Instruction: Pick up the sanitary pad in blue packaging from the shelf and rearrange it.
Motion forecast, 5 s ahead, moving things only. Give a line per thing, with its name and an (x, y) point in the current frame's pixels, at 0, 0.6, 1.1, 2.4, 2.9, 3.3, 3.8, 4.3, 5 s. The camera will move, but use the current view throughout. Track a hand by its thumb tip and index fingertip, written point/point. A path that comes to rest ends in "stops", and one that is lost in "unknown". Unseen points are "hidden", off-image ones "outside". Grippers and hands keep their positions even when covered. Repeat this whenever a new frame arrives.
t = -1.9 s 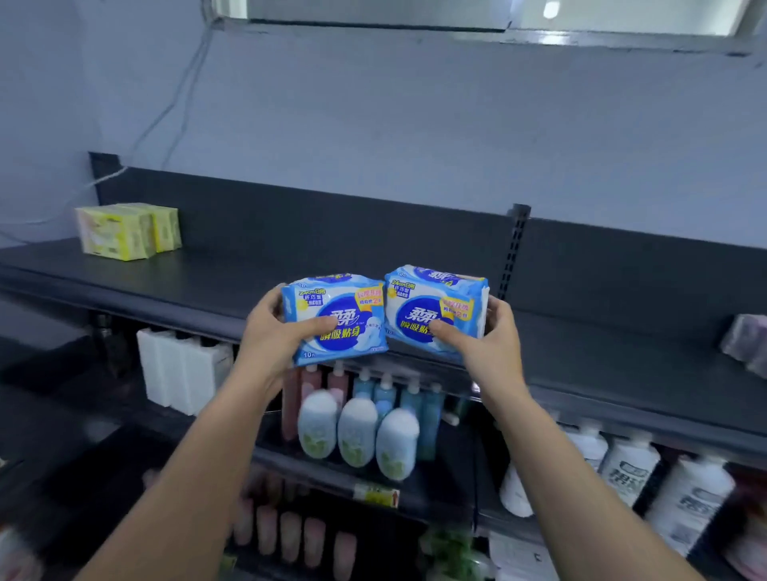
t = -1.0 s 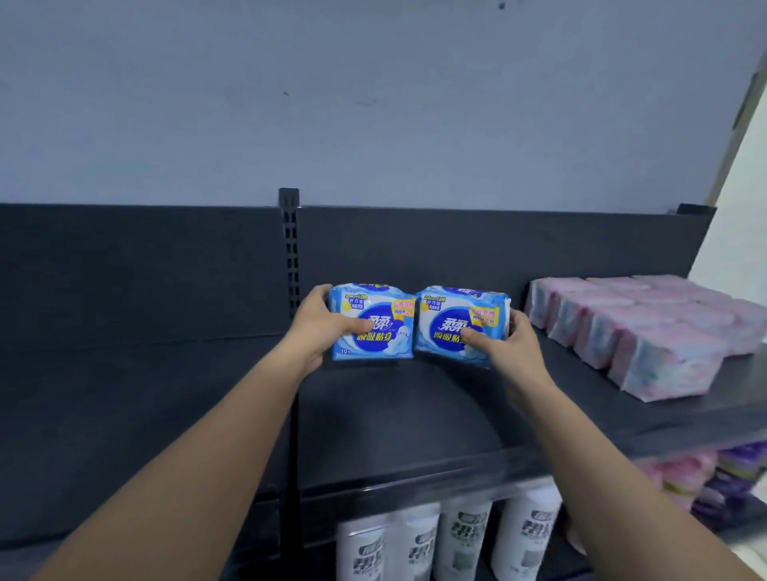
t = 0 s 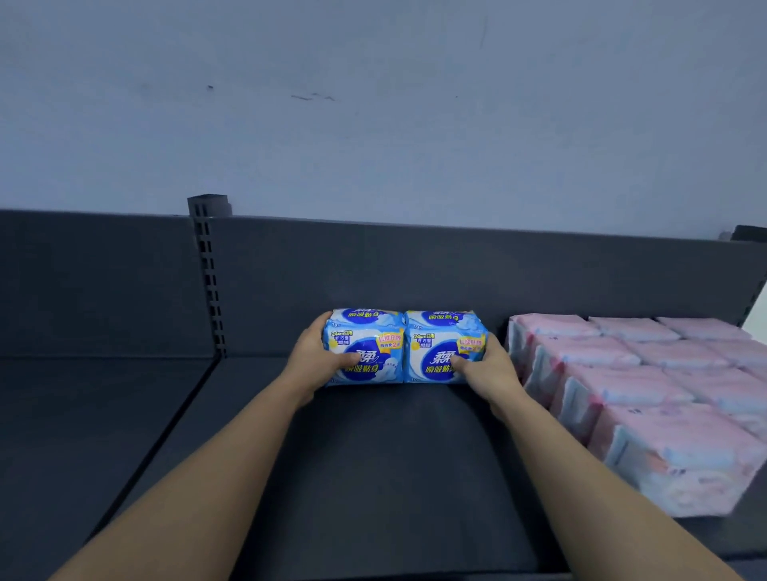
left hand: (361, 362)/(337, 316) (278, 373)/(258, 339) outside unknown
right hand: (450, 359)/(463, 340) (367, 348)/(364, 301) (10, 482)/(11, 417) unknown

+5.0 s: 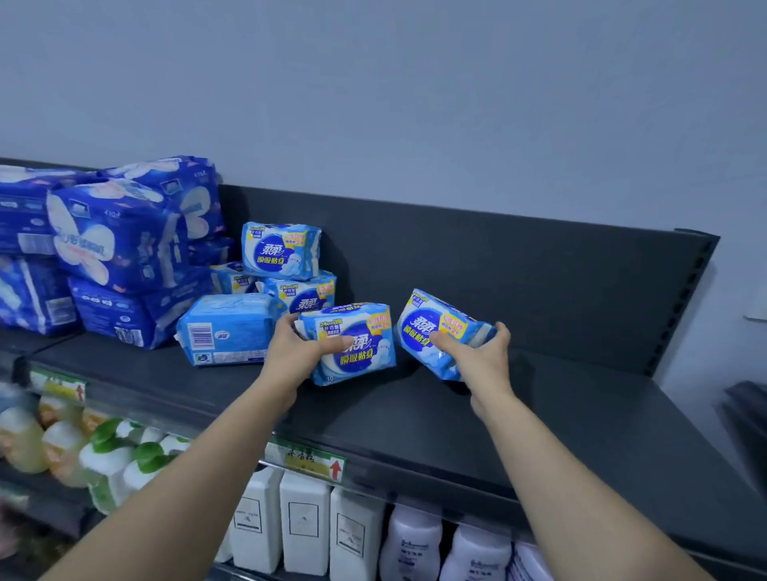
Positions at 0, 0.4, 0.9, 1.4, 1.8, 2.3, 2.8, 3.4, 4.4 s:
light blue sanitary pad pack: (348, 343) (402, 364) (536, 466) hidden hidden hidden hidden hidden hidden
light blue sanitary pad pack: (441, 335) (511, 355) outside hidden hidden hidden hidden hidden hidden
left hand: (352, 340)/(318, 319) (405, 363)/(377, 345) (534, 466)/(508, 404) unknown
right hand: (433, 337)/(485, 322) (498, 364)/(541, 342) (720, 557)/outside unknown

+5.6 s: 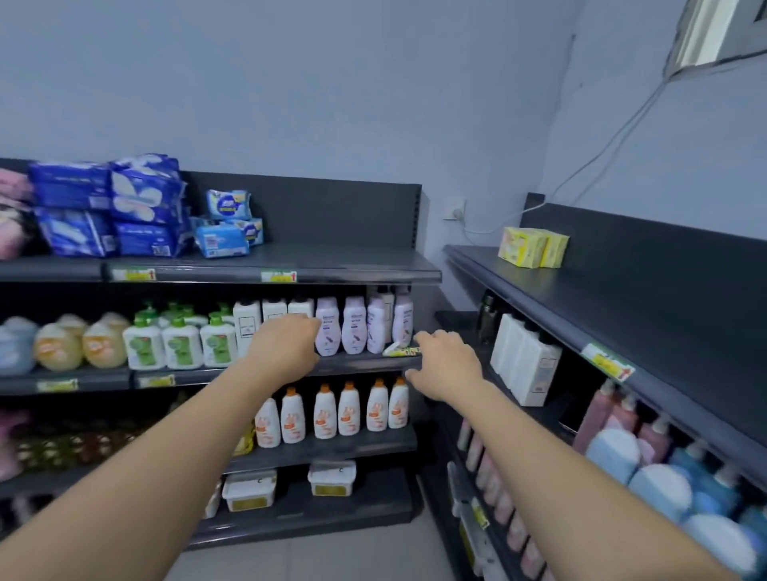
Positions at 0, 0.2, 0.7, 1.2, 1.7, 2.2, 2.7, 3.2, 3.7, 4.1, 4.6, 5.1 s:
light blue sanitary pad pack: (229, 205) (229, 205) (229, 205) (229, 205) (229, 205) (229, 205) (234, 205) (251, 208) (274, 205) (310, 223) (378, 243) (507, 278)
light blue sanitary pad pack: (223, 241) (223, 241) (223, 241) (223, 241) (226, 242) (240, 217) (269, 238) (281, 239) (315, 228) (348, 235) (409, 251) (547, 298)
left hand: (313, 349)/(313, 325) (279, 334)/(278, 312) (250, 278)/(244, 265) (231, 257)/(224, 236) (224, 252)/(213, 223) (238, 220)/(240, 223) (232, 207)/(213, 182) (254, 214)/(234, 201) (287, 204)/(264, 199) (313, 221)/(307, 216) (375, 237)/(363, 232) (498, 270)/(485, 258)
right hand: (405, 369)/(417, 341) (362, 348)/(373, 325) (309, 280)/(314, 263) (274, 262)/(277, 248) (246, 250)/(249, 234) (245, 223)/(245, 220) (267, 237)/(286, 217) (281, 240)/(294, 230) (314, 233)/(328, 221) (346, 239)/(363, 227) (408, 257)/(430, 244) (547, 307)/(589, 295)

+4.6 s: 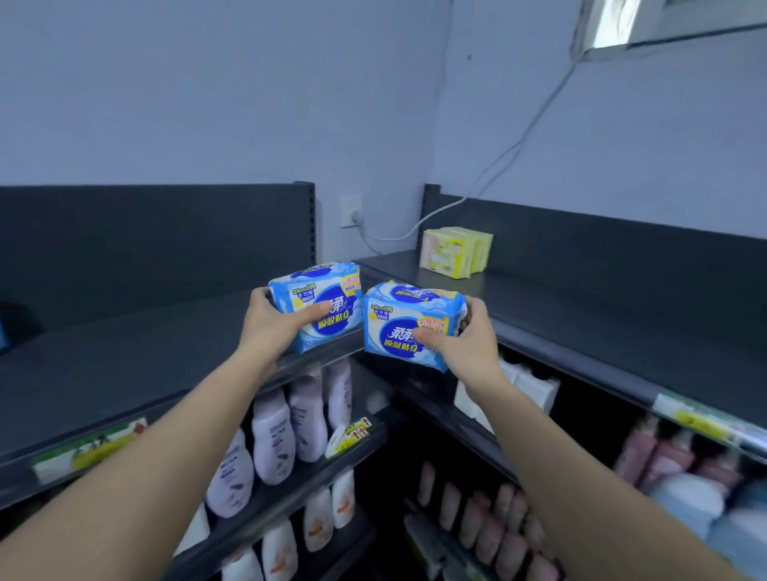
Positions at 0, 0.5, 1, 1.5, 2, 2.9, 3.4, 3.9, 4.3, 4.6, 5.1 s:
light blue sanitary pad pack: (319, 305) (567, 335) outside outside outside outside outside outside hidden hidden hidden
light blue sanitary pad pack: (412, 325) (743, 396) outside hidden hidden hidden hidden hidden hidden hidden hidden
left hand: (331, 306)/(289, 293) (606, 345)/(551, 318) outside outside outside outside outside outside outside outside (95, 553)/(52, 508)
right hand: (412, 335)/(446, 304) (739, 408)/outside outside unknown

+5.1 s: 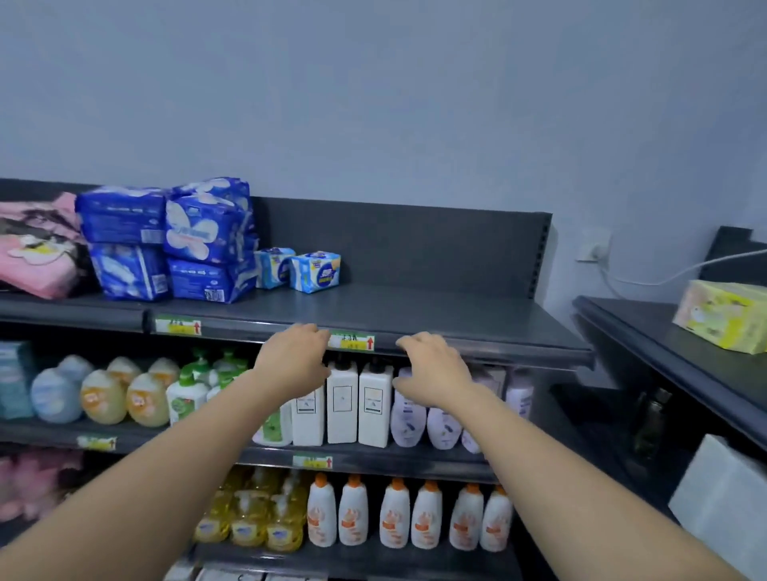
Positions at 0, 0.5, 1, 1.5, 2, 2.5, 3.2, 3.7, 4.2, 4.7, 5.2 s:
light blue sanitary pad pack: (315, 271) (315, 271) (320, 266) (325, 277) (335, 275) (350, 275) (489, 281) outside hidden hidden hidden
light blue sanitary pad pack: (274, 267) (274, 267) (274, 267) (274, 267) (297, 262) (310, 274) (435, 262) (655, 347) outside hidden hidden
left hand: (331, 363)/(326, 337) (311, 305)/(302, 284) (313, 276)/(310, 256) (307, 255)/(307, 256) (295, 274)/(292, 259) (319, 270)/(295, 250) (442, 267)/(413, 246) (670, 363)/(614, 315) outside unknown
right hand: (398, 376)/(400, 340) (353, 314)/(355, 290) (335, 295)/(341, 278) (326, 282)/(344, 265) (331, 277)/(358, 261) (348, 280)/(372, 261) (485, 291)/(518, 271) outside unknown

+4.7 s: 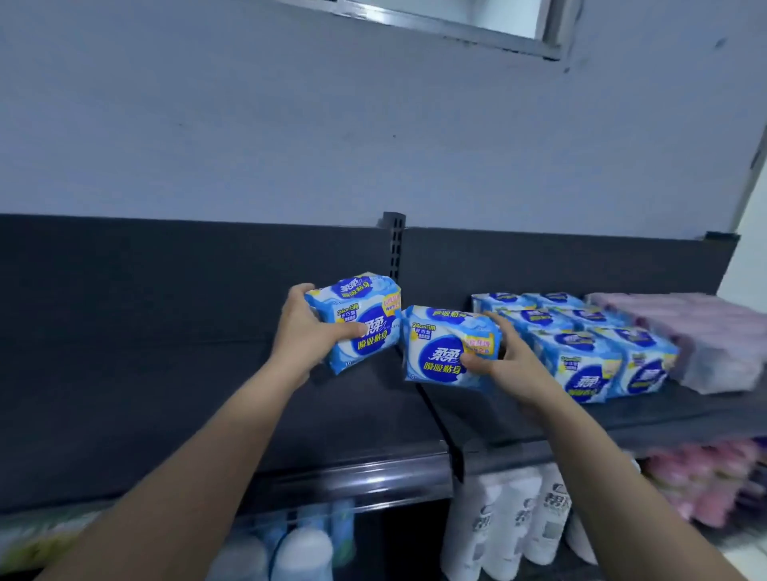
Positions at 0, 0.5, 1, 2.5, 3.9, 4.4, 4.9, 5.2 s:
light blue sanitary pad pack: (449, 347) (469, 347) (467, 341) (497, 341) hidden hidden hidden hidden
light blue sanitary pad pack: (358, 321) (436, 296) (456, 294) (482, 304) hidden hidden hidden hidden
left hand: (367, 328)/(318, 286) (432, 311)/(410, 280) (442, 307)/(431, 282) (346, 351)/(327, 343) unknown
right hand: (459, 361)/(477, 316) (500, 348)/(486, 320) (503, 355)/(486, 336) (409, 375)/(401, 333) unknown

